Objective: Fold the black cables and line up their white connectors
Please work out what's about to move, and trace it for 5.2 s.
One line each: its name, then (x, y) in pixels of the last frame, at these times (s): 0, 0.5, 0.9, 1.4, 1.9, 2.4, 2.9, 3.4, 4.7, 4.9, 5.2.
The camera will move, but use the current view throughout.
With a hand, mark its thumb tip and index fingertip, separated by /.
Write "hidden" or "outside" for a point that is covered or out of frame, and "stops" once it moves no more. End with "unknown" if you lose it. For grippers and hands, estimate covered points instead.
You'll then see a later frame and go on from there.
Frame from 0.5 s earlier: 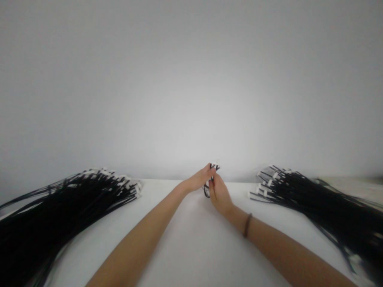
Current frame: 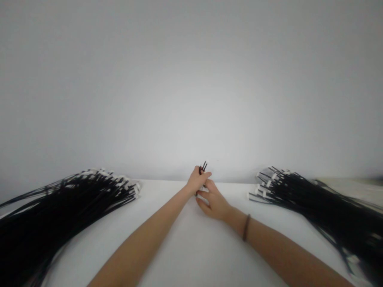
black cable with white connectors: (202, 183) (197, 204) (200, 205) (201, 202) (206, 200) (201, 193) (203, 195) stops
right hand: (200, 201)/(194, 193) (210, 182)/(209, 180) (208, 183)/(204, 182) (211, 181)/(209, 182) (207, 179)/(207, 181) (205, 176)/(207, 178) (206, 178)/(207, 178) stops

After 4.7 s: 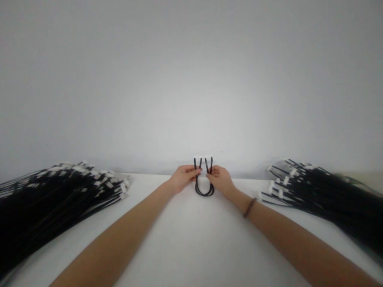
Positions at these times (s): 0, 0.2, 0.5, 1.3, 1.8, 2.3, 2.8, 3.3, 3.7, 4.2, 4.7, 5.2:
black cable with white connectors: (205, 195) (205, 194) (205, 194) (205, 195) (205, 195) (200, 195) (189, 192) (191, 191) (198, 183) stops
left hand: (202, 170)/(203, 170) (201, 170)/(203, 170) (202, 170)/(203, 170) (202, 171)/(204, 171) (202, 172)/(204, 171) (204, 167)/(204, 168) (199, 165)/(195, 164) (190, 157)/(188, 161) (188, 164)/(188, 162) (193, 169)/(193, 165) (191, 169)/(193, 166) (192, 171)/(194, 168)
right hand: (208, 175)/(208, 174) (208, 175)/(208, 174) (208, 175)/(208, 174) (207, 175)/(208, 174) (207, 175)/(208, 174) (205, 180)/(207, 172) (202, 177)/(200, 176) (203, 174)/(200, 174) (208, 170)/(209, 169) (207, 175)/(207, 173) stops

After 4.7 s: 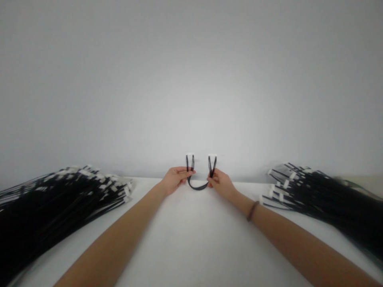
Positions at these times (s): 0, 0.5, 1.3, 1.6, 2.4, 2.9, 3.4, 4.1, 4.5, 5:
black cable with white connectors: (199, 188) (199, 188) (199, 189) (199, 188) (201, 185) (201, 208) stops
right hand: (209, 179)/(209, 177) (208, 179)/(209, 178) (209, 179)/(210, 177) (208, 179)/(209, 177) (213, 169)/(214, 170) (204, 183)/(206, 187) stops

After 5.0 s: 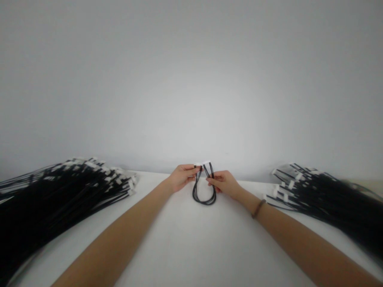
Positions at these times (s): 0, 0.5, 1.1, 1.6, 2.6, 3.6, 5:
black cable with white connectors: (205, 203) (204, 203) (204, 203) (204, 203) (229, 215) (224, 225) (223, 228)
left hand: (200, 170)/(202, 169) (200, 170)/(202, 169) (200, 170)/(202, 170) (200, 169)/(202, 169) (187, 195)/(221, 204) (210, 175)/(212, 178) (211, 177)/(212, 181)
right hand: (209, 179)/(209, 185) (209, 180)/(209, 186) (209, 180)/(209, 185) (208, 180)/(209, 185) (210, 179)/(211, 177) (214, 172)/(215, 179) (213, 178)/(214, 180)

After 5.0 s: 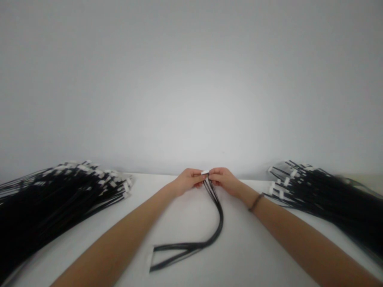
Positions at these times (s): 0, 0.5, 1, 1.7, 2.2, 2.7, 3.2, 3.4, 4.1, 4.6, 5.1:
black cable with white connectors: (220, 227) (219, 227) (219, 228) (219, 229) (219, 230) (219, 231) (218, 232) (218, 232) (211, 232) stops
left hand: (207, 177)/(209, 181) (207, 176)/(209, 179) (207, 177)/(209, 178) (207, 177)/(208, 180) (208, 178)/(208, 181) (208, 178)/(208, 181) (208, 178)/(207, 181) (207, 178)/(207, 181) (200, 171)/(204, 171) stops

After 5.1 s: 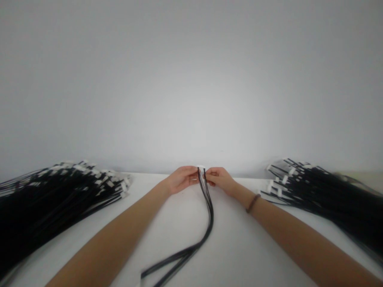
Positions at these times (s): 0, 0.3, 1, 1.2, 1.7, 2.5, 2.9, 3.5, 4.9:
black cable with white connectors: (208, 231) (208, 231) (205, 229) (206, 229) (207, 229) (204, 229) (215, 200) (185, 163) hidden
left hand: (198, 170)/(200, 172) (198, 171)/(200, 173) (199, 171)/(202, 173) (200, 173)/(202, 175) (202, 180)/(202, 176) (201, 173)/(203, 172) (189, 161)/(190, 165) (153, 147)/(153, 149) unknown
right hand: (205, 177)/(207, 179) (205, 177)/(206, 180) (205, 178)/(206, 180) (205, 179)/(205, 180) (204, 182)/(204, 181) (203, 189)/(203, 190) (208, 188)/(206, 183) (208, 189)/(210, 183) (197, 196)/(197, 196)

